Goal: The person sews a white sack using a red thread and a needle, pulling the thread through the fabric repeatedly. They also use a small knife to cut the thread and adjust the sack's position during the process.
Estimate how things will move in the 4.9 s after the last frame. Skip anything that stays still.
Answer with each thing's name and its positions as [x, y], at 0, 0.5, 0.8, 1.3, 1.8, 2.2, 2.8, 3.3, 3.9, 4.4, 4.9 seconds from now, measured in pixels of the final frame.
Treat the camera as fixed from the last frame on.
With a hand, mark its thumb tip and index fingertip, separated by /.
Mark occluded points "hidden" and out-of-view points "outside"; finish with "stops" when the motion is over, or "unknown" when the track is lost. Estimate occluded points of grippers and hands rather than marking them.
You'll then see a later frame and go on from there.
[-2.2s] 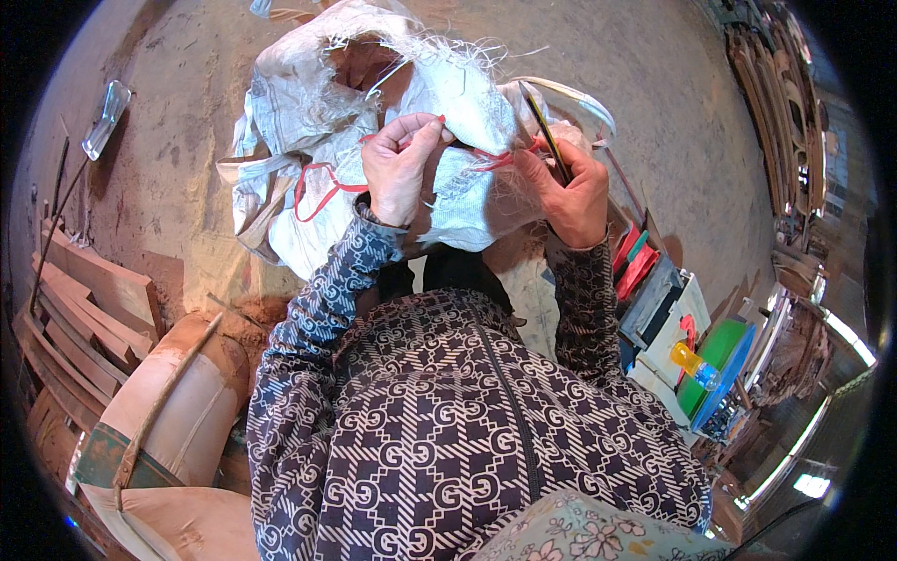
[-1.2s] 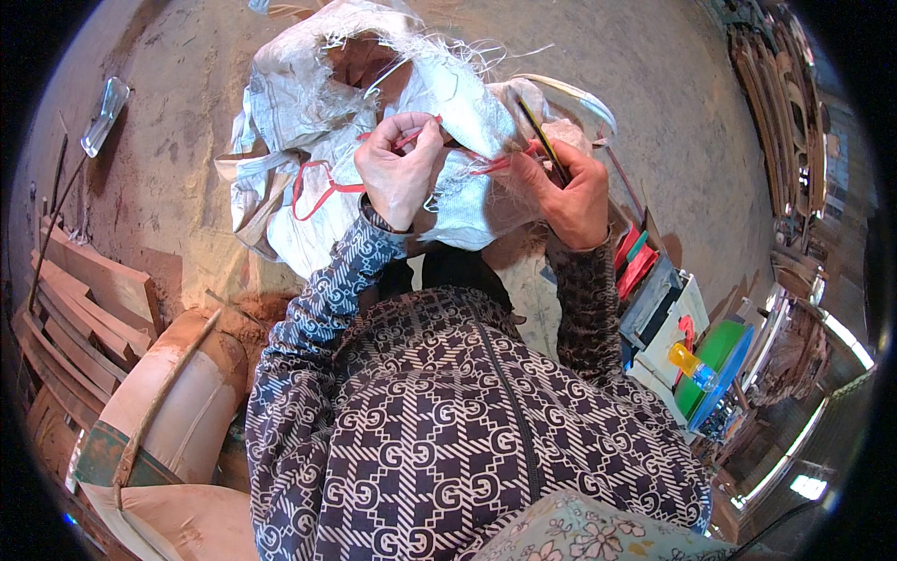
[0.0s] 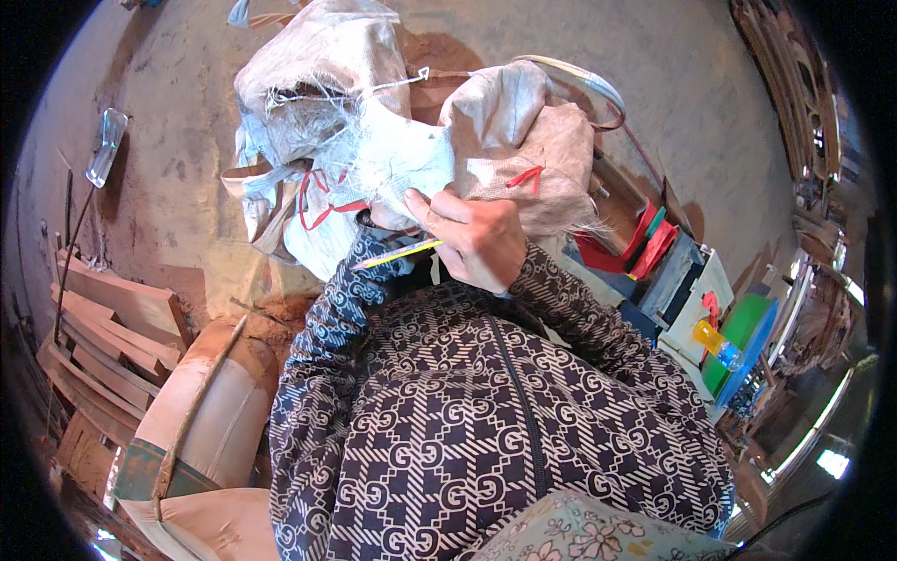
white woven sack: [406, 140] [389, 159] [383, 160] [379, 160] [373, 162] [368, 160] [363, 166] [341, 164] [323, 161] stops
yellow and blue pencil: [401, 252] [390, 273] [389, 273] [389, 275] [387, 275] [385, 270] [412, 225] [364, 178] [360, 167] [409, 71] [371, 143]
red thread: [320, 208] [304, 214] [299, 214] [302, 216] [299, 221] [299, 218] [293, 226] stops
left hand: [417, 174]/[417, 149] [390, 213]/[393, 181] [332, 199]/[354, 165] [379, 186]/[395, 168] [374, 189]/[388, 170] [378, 184]/[391, 168] [375, 193]/[387, 169] [384, 181]/[382, 157] [389, 162]/[387, 140] [386, 155]/[384, 134] [389, 153]/[385, 130]
right hand: [448, 235]/[408, 198] [425, 258]/[394, 223] [430, 255]/[385, 218] [431, 255]/[385, 226] [420, 261]/[388, 231] [421, 254]/[385, 221] [421, 240]/[415, 221] [396, 165]/[394, 156] [391, 157]/[395, 138] [398, 116]/[402, 111] [401, 130]/[395, 121]

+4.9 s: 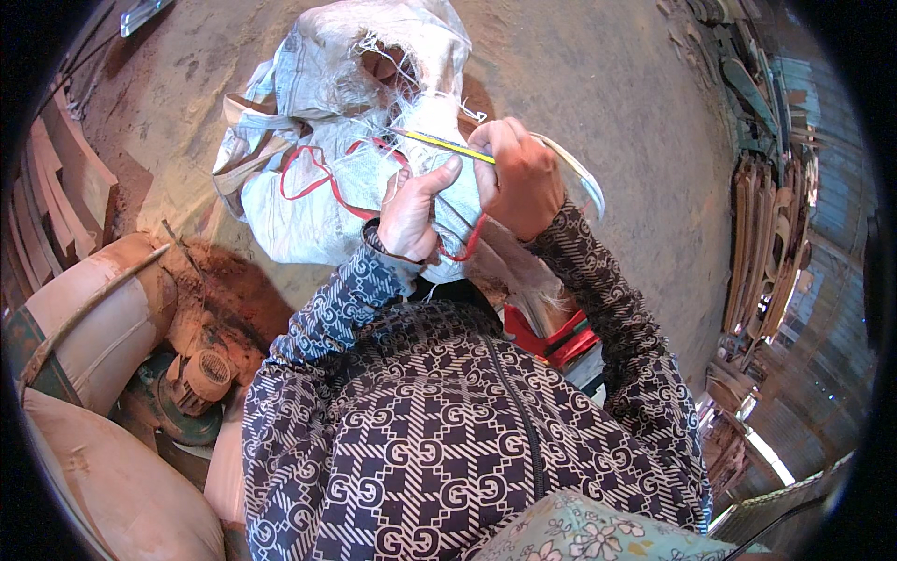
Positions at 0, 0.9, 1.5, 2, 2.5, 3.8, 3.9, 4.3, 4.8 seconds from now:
white woven sack: [392, 140] [397, 145] [398, 141] [402, 143] [412, 141] [450, 169] [456, 172] [447, 174] [427, 161]
yellow and blue pencil: [448, 146] [452, 146] [497, 128] [526, 145] [493, 134] [569, 271] [552, 284] [546, 289] hidden
small knife with green handle: [592, 330] [592, 330] [592, 330] [592, 330] [592, 330] [592, 330] [592, 330] [582, 320] [624, 309]
red thread: [315, 177] [318, 177] [319, 174] [319, 174] [325, 174] [368, 217] [374, 219] [379, 222] [326, 181]
left hand: [453, 163]/[456, 142] [456, 161]/[457, 142] [460, 162]/[458, 139] [458, 163]/[463, 141] [451, 169]/[453, 143] [379, 139]/[390, 140] [386, 143]/[395, 143] [378, 137]/[377, 152] [389, 180]/[390, 184]
right hand: [481, 151]/[481, 141] [484, 155]/[484, 147] [494, 149]/[491, 141] [503, 161]/[501, 151] [484, 162]/[482, 163] [573, 289]/[570, 281] [554, 298]/[554, 294] [556, 322]/[557, 318] [608, 319]/[611, 313]

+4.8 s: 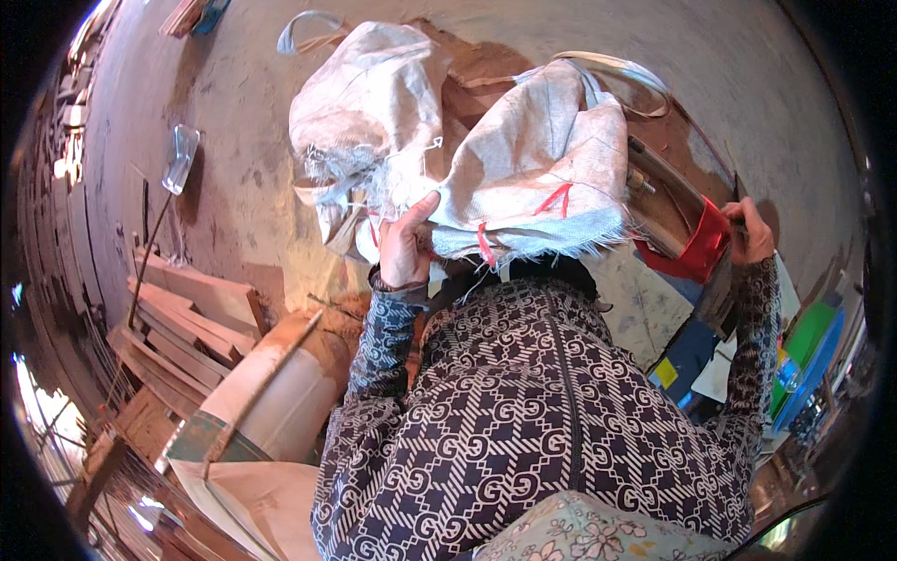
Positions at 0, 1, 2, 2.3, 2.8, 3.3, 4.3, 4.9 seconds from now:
white woven sack: [448, 161] [425, 162] [432, 164] [429, 168] [428, 167] [424, 171] [430, 180] [427, 179]
small knife with green handle: [736, 199] [487, 193] [490, 201] [484, 220] [472, 210] [461, 209] [457, 220] [456, 221]
left hand: [425, 198]/[432, 199] [436, 185]/[439, 169] [435, 184]/[450, 174] [426, 185]/[431, 175] [435, 192]/[441, 182] [440, 190]/[452, 189] [437, 216]/[439, 212] [440, 226]/[435, 211]
right hand: [726, 218]/[726, 210] [505, 201]/[484, 174] [503, 178]/[478, 182] [493, 211]/[481, 217] [486, 222]/[493, 215] [481, 224]/[488, 213] [477, 237]/[490, 227] [481, 238]/[489, 227]

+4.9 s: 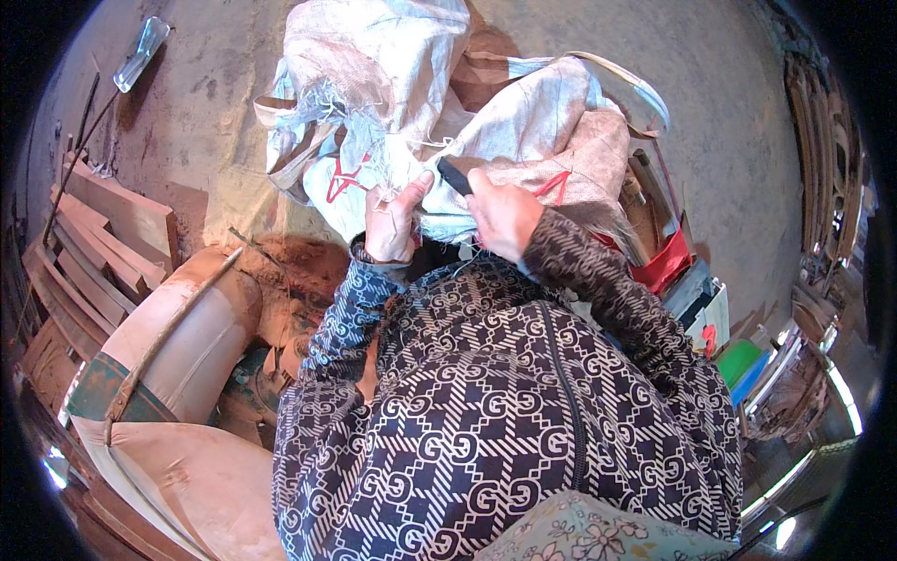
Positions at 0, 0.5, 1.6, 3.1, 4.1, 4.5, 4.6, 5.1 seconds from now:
white woven sack: [428, 126] [431, 133] [438, 128] [429, 135] [439, 141] [440, 139] [439, 140] [424, 127]
small knife with green handle: [458, 181] [495, 153] [508, 163] [461, 188] [497, 183] [502, 174] [507, 166] [455, 160]
red thread: [345, 178] [347, 181] [355, 196] [352, 198] [359, 211] [360, 211] [358, 213] hidden
left hand: [427, 180]/[423, 163] [435, 179]/[438, 156] [435, 180]/[441, 154] [422, 192]/[421, 176] [435, 197]/[460, 175] [431, 197]/[448, 174] [426, 199]/[445, 177] [387, 169]/[400, 163]
right hand: [469, 205]/[478, 196] [485, 159]/[477, 157] [506, 181]/[492, 169] [474, 214]/[473, 185] [490, 203]/[487, 182] [510, 196]/[494, 177] [516, 190]/[503, 171] [462, 177]/[464, 164]

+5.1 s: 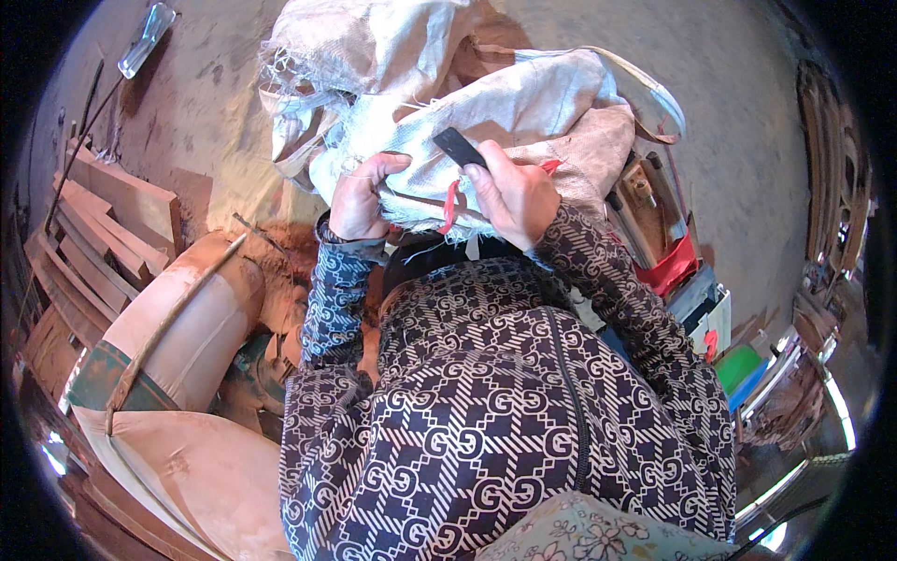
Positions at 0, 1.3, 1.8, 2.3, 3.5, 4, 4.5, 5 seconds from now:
white woven sack: [435, 119] [429, 127] [434, 132] [439, 135] [490, 116] [491, 113] [466, 111] [445, 117]
small knife with green handle: [465, 154] hidden hidden [492, 162] [645, 233] [639, 219] [628, 212] hidden
red thread: hidden [342, 200] [346, 197] [351, 188] [437, 199] [424, 192] [436, 201] [351, 197]
left hand: [395, 162]/[409, 156] [409, 174]/[416, 168] [415, 184]/[420, 166] [411, 190]/[419, 174] [388, 162]/[404, 147] [379, 159]/[394, 146] [382, 168]/[397, 157] [404, 165]/[421, 153]
right hand: [472, 172]/[474, 159] [465, 195]/[461, 171] [470, 205]/[467, 182] [489, 183]/[491, 164] [630, 235]/[654, 221] [636, 218]/[643, 211] [640, 217]/[647, 212] [686, 188]/[692, 181]

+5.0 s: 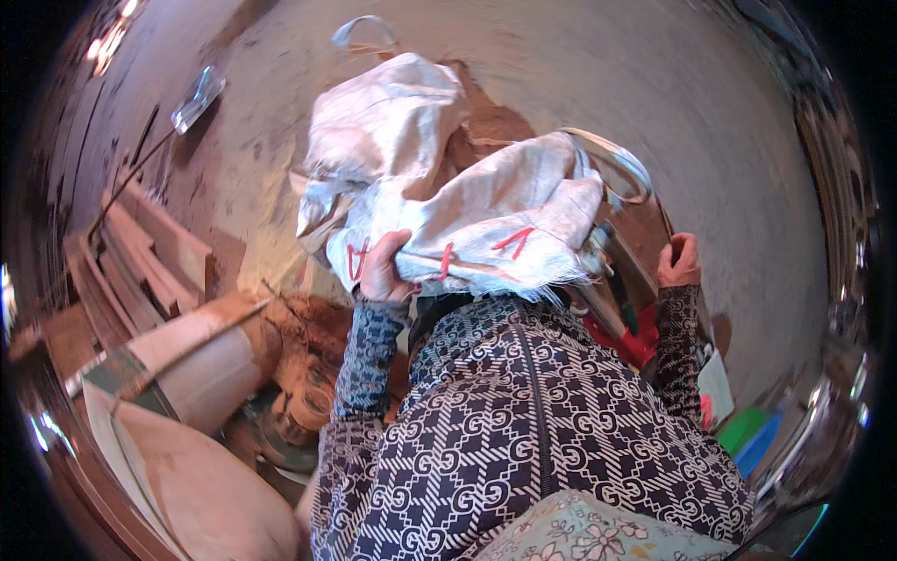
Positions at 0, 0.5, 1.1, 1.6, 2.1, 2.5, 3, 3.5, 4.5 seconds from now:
white woven sack: [435, 196] [416, 203] [405, 204] [364, 223] [365, 216] [401, 206] [406, 208] [417, 194] [440, 175]
yellow and blue pencil: [664, 220] [451, 197] [458, 199] [444, 205] [444, 222] [445, 233] [458, 221] [471, 210] [459, 208]
red thread: [357, 259] [349, 262] [346, 265] [334, 285] [343, 281] [349, 273] [349, 271] [352, 262] [372, 243]
left hand: [401, 236]/[415, 227] [397, 238]/[408, 228] [404, 237]/[414, 229] [420, 223]/[427, 230] [438, 221]/[449, 232] [420, 245]/[428, 246] [414, 248]/[423, 241] [397, 225]/[415, 220] [405, 234]/[419, 223]
right hand: [663, 242]/[668, 233] [487, 190]/[480, 181] [496, 189]/[490, 181] [462, 206]/[437, 199] [450, 232]/[453, 221] [442, 224]/[455, 243] [448, 240]/[457, 237] [455, 214]/[455, 216] [469, 217]/[458, 209]

